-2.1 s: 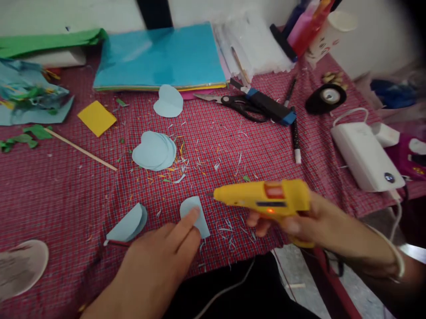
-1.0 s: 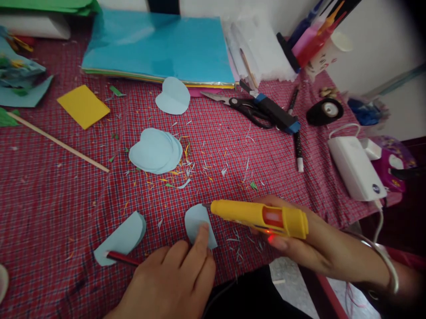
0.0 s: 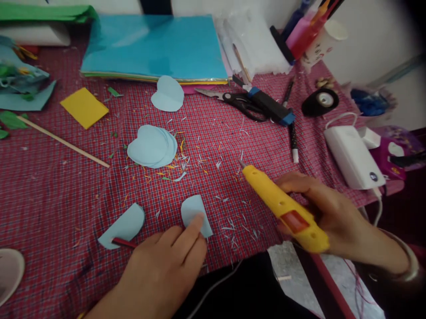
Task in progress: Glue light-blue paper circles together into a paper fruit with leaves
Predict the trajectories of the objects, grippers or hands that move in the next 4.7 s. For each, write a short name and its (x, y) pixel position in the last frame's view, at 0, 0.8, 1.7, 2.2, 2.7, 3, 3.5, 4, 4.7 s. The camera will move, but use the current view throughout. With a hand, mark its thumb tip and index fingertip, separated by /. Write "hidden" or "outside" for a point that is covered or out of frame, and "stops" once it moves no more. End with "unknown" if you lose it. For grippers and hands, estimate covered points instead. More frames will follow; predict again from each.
yellow hot glue gun: (288, 211) (250, 203) (256, 210) (276, 188) (268, 175) stops
small green paper stem: hidden hidden hidden hidden (199, 210) (202, 205) (205, 204) stops
thin red pencil: (125, 243) (124, 256) (124, 257) hidden hidden hidden hidden hidden hidden
left hand: (178, 250)/(199, 245) (183, 258)/(201, 249) (184, 259)/(201, 250) (181, 242)/(189, 242) (190, 198)/(186, 208) (194, 192)/(190, 204) (195, 194)/(189, 205) (195, 191)/(190, 204) (196, 191)/(190, 202)
right hand: (279, 222)/(276, 201) (254, 225)/(246, 219) (261, 233)/(254, 225) (278, 206)/(279, 180) (279, 193)/(277, 174) (224, 248)/(209, 236) (215, 246)/(199, 231) (215, 246)/(200, 233) (212, 244)/(200, 230)

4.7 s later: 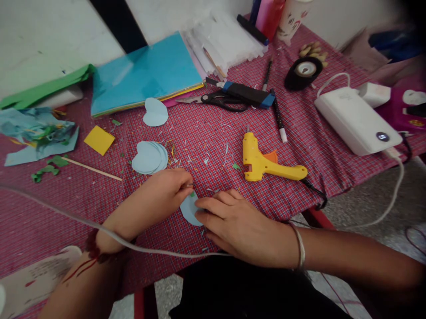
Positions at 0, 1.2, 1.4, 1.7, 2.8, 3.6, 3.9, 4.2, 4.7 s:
folded light-blue paper fruit body: (190, 209) (190, 210) (190, 209) (190, 209) (197, 214) (192, 229) (210, 235) (211, 220) (187, 217)
small green paper stem: (192, 194) (192, 194) (192, 193) (193, 193) (195, 203) (198, 208) (221, 220) (219, 211) (178, 205)
left hand: (188, 187)/(186, 197) (187, 187)/(191, 191) (187, 187)/(186, 194) (188, 187)/(185, 194) (211, 222)/(190, 218) (165, 231)/(172, 229) (174, 235)/(175, 237) (220, 245)/(204, 233) (184, 231)/(183, 247)
right hand: (207, 229)/(197, 220) (206, 235)/(200, 223) (206, 234)/(199, 222) (207, 236)/(200, 227) (233, 227)/(236, 232) (228, 229)/(233, 230) (225, 219)/(219, 224) (240, 206)/(238, 201) (234, 210)/(239, 212)

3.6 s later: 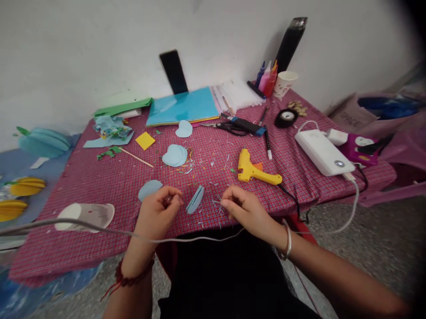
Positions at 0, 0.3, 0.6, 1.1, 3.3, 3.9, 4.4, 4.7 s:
folded light-blue paper fruit body: (195, 200) (207, 207) (208, 204) (193, 195) (198, 190) stops
small green paper stem: (202, 187) (215, 198) (216, 196) (189, 182) (181, 172) (188, 176) (192, 179) (194, 180)
green paper leaf: hidden hidden hidden hidden (114, 161) (196, 186) hidden hidden
thin red pencil: hidden hidden hidden hidden (89, 160) (165, 167) (143, 206) (153, 210)
left hand: (178, 194)/(182, 198) (184, 197)/(183, 202) (212, 221)/(202, 211) (190, 200)/(187, 210) (114, 158)/(111, 160) (191, 172)/(193, 180) (181, 210)/(191, 210) (182, 215)/(195, 215)
right hand: (220, 202)/(223, 204) (219, 198)/(214, 198) (230, 188)/(229, 184) (225, 191)/(229, 193) unknown

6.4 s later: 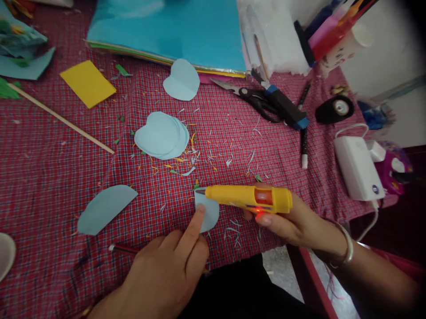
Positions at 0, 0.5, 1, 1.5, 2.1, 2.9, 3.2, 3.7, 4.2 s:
yellow hot glue gun: (254, 198) (251, 197) (258, 201) (296, 177) (297, 172) stops
green paper leaf: hidden hidden hidden (198, 249) (193, 199) (198, 193) (196, 190) stops
thin red pencil: (124, 249) (124, 249) (123, 249) (182, 303) (166, 180) hidden hidden hidden hidden
left hand: (183, 251)/(197, 251) (184, 250)/(197, 252) (184, 250)/(195, 251) (173, 256)/(193, 255) (190, 194)/(181, 203) (201, 186)/(188, 194) (199, 184)/(187, 191) (199, 181)/(187, 188) (199, 180)/(187, 187)
right hand: (253, 219)/(247, 213) (251, 219)/(246, 214) (265, 223)/(258, 226) (288, 189)/(298, 174) (305, 187)/(313, 170) (220, 243)/(205, 225) (219, 242)/(205, 225) (218, 240)/(204, 223) (214, 240)/(204, 220)

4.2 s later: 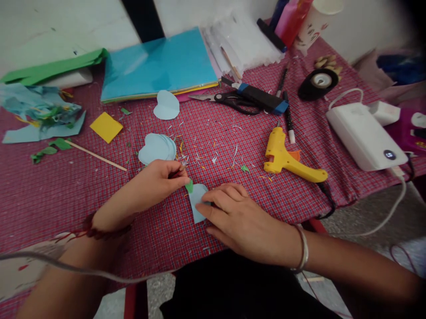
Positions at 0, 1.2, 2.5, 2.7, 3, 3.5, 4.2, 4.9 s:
left hand: (189, 179)/(180, 187) (188, 177)/(177, 182) (189, 173)/(185, 179) (189, 171)/(185, 180) (190, 172)/(182, 179) (190, 175)/(182, 181) (192, 209)/(181, 224) (198, 215)/(192, 222)
right hand: (207, 227)/(198, 211) (201, 219)/(192, 199) (209, 208)/(202, 207) (209, 209)/(201, 207) (209, 210)/(198, 205) (210, 210)/(198, 205) (222, 203)/(212, 204) (225, 199)/(215, 199)

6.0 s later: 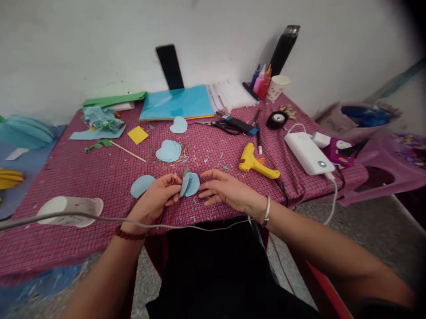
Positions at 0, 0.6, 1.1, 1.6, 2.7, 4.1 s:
folded light-blue paper fruit body: (190, 184) (190, 180) (190, 165) (185, 181) (208, 241) (196, 229)
green paper leaf: (186, 173) (184, 172) (183, 163) (172, 164) (196, 205) (218, 208)
thin red pencil: hidden (173, 183) (172, 185) (166, 192) (173, 235) hidden
left hand: (186, 187)/(181, 185) (183, 187)/(182, 193) (183, 188)/(180, 190) (178, 188)/(179, 195) (198, 227)/(187, 248) (164, 232)/(190, 225)
right hand: (203, 185)/(201, 178) (192, 177)/(191, 179) (199, 165)/(197, 165) (189, 187)/(200, 184) (213, 222)/(204, 227) (213, 221)/(203, 223)

